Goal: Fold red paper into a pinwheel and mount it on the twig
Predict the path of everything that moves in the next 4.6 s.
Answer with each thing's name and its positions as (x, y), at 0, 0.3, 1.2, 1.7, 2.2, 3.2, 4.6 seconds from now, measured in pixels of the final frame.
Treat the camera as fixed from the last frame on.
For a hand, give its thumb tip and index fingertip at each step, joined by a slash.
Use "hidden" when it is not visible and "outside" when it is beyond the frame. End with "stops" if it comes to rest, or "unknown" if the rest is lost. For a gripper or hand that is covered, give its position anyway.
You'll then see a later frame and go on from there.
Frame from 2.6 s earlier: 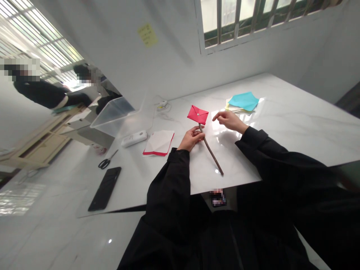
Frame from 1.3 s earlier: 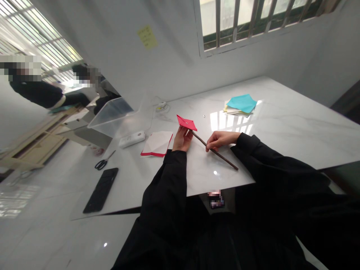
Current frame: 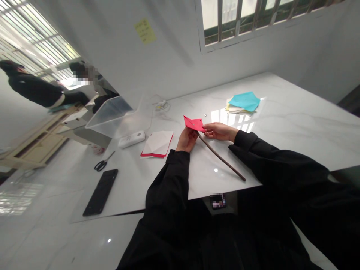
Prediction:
red paper sheet: (194, 124) (195, 125) (200, 119) (195, 125) (196, 125) (199, 127) (194, 126)
small white pin: (193, 124) (194, 124) (199, 118) (195, 125) (196, 125) (201, 129) hidden
left hand: (193, 123)/(193, 126) (193, 123)/(192, 127) (193, 123)/(190, 124) (197, 125)/(195, 124) (197, 126)/(193, 123) (202, 128)/(199, 126) (193, 127)/(189, 125)
right hand: (203, 128)/(203, 129) (202, 128)/(203, 129) (207, 122)/(209, 124) (203, 126)/(205, 128) (205, 126)/(206, 123) (201, 130)/(203, 130) (232, 114)/(230, 114)

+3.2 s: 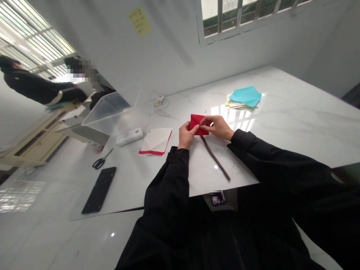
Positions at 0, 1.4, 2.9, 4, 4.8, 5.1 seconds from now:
left hand: (201, 124)/(198, 122) (191, 123)/(188, 122) (201, 124)/(193, 118) (195, 120)/(193, 118) stops
right hand: (200, 126)/(202, 127) (232, 110)/(230, 110) (203, 126)/(203, 121) (204, 125)/(206, 128) (202, 127)/(205, 131) (202, 127)/(204, 131)

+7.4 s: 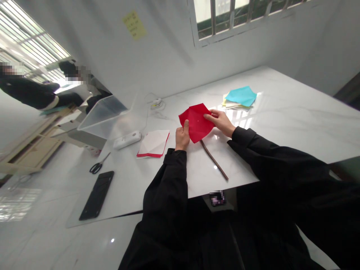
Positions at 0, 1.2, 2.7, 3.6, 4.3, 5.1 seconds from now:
red paper sheet: (196, 122) (246, 74) (241, 96) stops
white paper sheet: (154, 143) (154, 143) (154, 141) (152, 141) (153, 141) (193, 123)
left hand: (188, 119)/(187, 134) (182, 119)/(192, 131) (166, 142)/(158, 136) (158, 140)/(158, 139) (158, 140)/(157, 140) (186, 122)/(182, 120)
right hand: (203, 115)/(203, 116) (244, 90)/(241, 84) (197, 123)/(195, 127) (200, 119)/(198, 123) (200, 117)/(198, 121) (203, 112)/(203, 119)

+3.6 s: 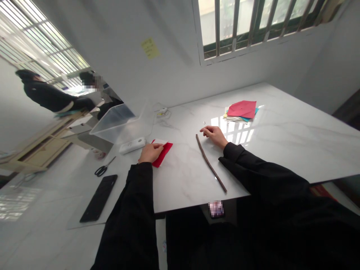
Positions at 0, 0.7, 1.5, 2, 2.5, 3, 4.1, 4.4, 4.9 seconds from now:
white paper sheet: (156, 148) (158, 148) (196, 133) (198, 134) (202, 130) (202, 130) (196, 138) stops
left hand: (162, 147)/(162, 146) (162, 147)/(161, 147) (189, 132)/(186, 129) (190, 133)/(187, 130) (179, 129)/(189, 128) (194, 132)/(195, 130) (199, 136)/(196, 134) stops
right hand: (203, 129)/(200, 133) (203, 127)/(201, 131) (206, 123)/(206, 129) unknown

